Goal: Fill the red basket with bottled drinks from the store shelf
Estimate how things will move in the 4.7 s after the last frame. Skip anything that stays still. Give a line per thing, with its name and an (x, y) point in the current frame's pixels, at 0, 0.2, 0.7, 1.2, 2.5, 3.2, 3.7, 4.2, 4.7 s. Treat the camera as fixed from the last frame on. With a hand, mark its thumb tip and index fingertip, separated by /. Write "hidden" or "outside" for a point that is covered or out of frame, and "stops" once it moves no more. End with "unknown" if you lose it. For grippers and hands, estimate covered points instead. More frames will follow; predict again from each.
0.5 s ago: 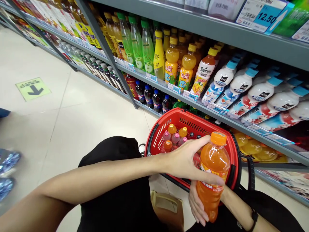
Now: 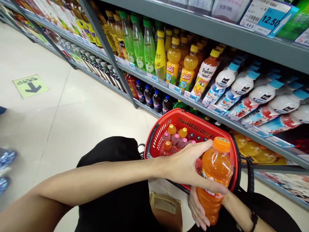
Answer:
orange Mirinda soda bottle: (215, 179) (215, 180) (199, 150) (198, 144) (200, 139) (207, 142) (197, 133) (191, 153) (176, 150)
left hand: (230, 203)/(224, 164) (232, 204)/(225, 164) (209, 133)/(203, 123) (190, 104)/(194, 114) (196, 104)/(199, 108) (191, 104)/(201, 110) (198, 106)/(204, 115) (199, 150)/(195, 142) (178, 153)/(178, 148)

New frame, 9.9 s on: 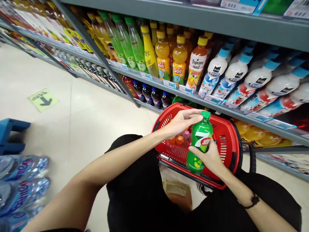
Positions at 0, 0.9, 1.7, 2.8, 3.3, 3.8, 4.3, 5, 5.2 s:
green 7up bottle: (200, 142) (176, 128) (180, 127) (180, 127) (180, 128) (185, 133) (182, 135) (191, 139) (189, 138)
left hand: (205, 118)/(208, 114) (174, 96)/(180, 101) (169, 96)/(181, 99) (167, 95)/(181, 97) (173, 101)/(182, 101) (181, 119)/(191, 114) (181, 108)/(185, 109) (178, 108)/(187, 111) (179, 106)/(188, 108)
right hand: (189, 147)/(197, 139) (173, 162)/(176, 141) (177, 161)/(184, 140) (177, 160)/(183, 141) (176, 160)/(183, 142) (177, 157)/(184, 141) (178, 162)/(179, 147) (199, 142)/(177, 150) (197, 142)/(177, 153)

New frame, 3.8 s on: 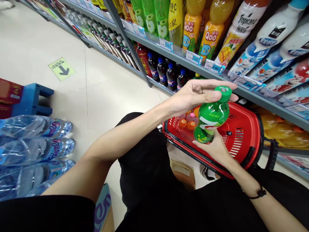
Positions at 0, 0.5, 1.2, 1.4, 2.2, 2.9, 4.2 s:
green 7up bottle: (212, 116) (208, 117) (219, 123) (217, 121) (214, 117) (215, 118) (215, 120)
left hand: (226, 92)/(240, 89) (221, 81)/(223, 85) (217, 80)/(231, 84) (220, 78)/(231, 82) (223, 83)/(218, 82) (228, 99)/(237, 91) (234, 109)/(242, 101)
right hand: (193, 141)/(201, 126) (196, 145)/(196, 131) (227, 128)/(194, 133) (225, 127)/(196, 136) (215, 123)/(200, 135) (220, 122)/(206, 129) (213, 125)/(205, 128)

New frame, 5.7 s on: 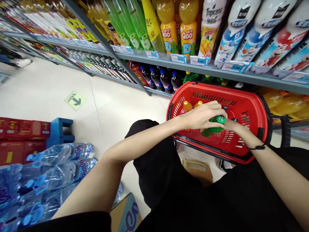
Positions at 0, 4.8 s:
green 7up bottle: (214, 125) (202, 123)
left hand: (225, 128)/(225, 120) (189, 109)/(191, 104)

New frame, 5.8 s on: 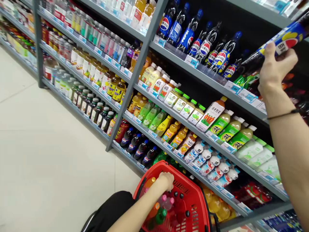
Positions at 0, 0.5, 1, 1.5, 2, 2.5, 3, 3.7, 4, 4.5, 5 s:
Pepsi bottle with blue and yellow label: (279, 44) (205, 187) (198, 188) (196, 189) (190, 189) (189, 190) (189, 193) stops
left hand: (170, 186)/(169, 180) (201, 181)/(201, 169) (208, 197)/(201, 173) (206, 191)/(200, 173) (202, 191)/(197, 179) (199, 193)/(198, 180) (200, 194)/(200, 180) (200, 198)/(199, 187) stops
right hand: (267, 50)/(272, 55) (200, 198)/(204, 185) (187, 210)/(190, 196) (192, 229)/(185, 210) (183, 214)/(188, 200) (182, 218)/(187, 199) (178, 227)/(179, 212) (174, 227)/(177, 212) (174, 228)/(177, 213) (175, 228)/(177, 215) (174, 228)/(177, 216)

